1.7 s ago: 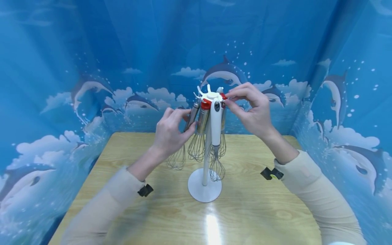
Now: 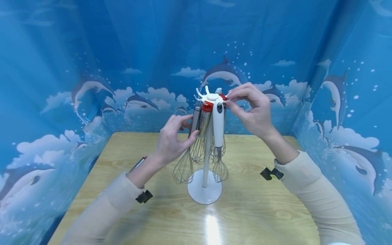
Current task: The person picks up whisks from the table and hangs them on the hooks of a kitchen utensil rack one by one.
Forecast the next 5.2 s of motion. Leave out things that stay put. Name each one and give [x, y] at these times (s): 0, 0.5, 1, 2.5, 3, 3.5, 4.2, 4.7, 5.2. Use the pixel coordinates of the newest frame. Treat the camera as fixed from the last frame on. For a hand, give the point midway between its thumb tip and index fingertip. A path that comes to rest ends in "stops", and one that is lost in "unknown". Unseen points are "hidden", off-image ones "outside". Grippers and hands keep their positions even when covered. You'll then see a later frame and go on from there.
steel whisk with red cap: [133, 169] [133, 169] [133, 169] [133, 169] [133, 169] [133, 169] [133, 169] [129, 177] [130, 178]
left hand: [195, 125] [194, 128] [194, 128] [161, 137] [152, 143] [145, 150] [143, 158] [141, 162] [142, 164]

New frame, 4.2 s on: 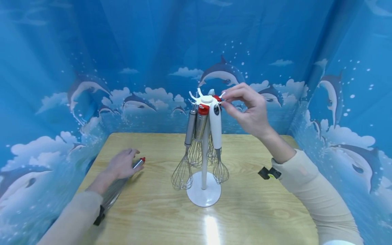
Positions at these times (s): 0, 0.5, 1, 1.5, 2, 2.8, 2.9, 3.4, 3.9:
steel whisk with red cap: [126, 179] [126, 179] [126, 179] [127, 179] [129, 179] [132, 170] [132, 168] [136, 164] [141, 157]
left hand: [141, 159] [139, 163] [140, 165] [140, 165] [142, 166] [145, 162] [146, 160] [150, 154] [156, 147]

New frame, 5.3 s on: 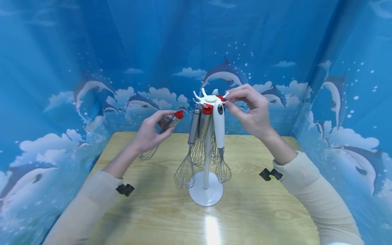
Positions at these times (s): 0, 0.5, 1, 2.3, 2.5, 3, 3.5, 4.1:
steel whisk with red cap: [162, 132] [165, 125] [166, 118] [167, 114] [169, 116] [178, 121] [184, 122] [187, 125]
left hand: [174, 121] [177, 113] [180, 104] [185, 103] [187, 104] [190, 107] [192, 109] [192, 110]

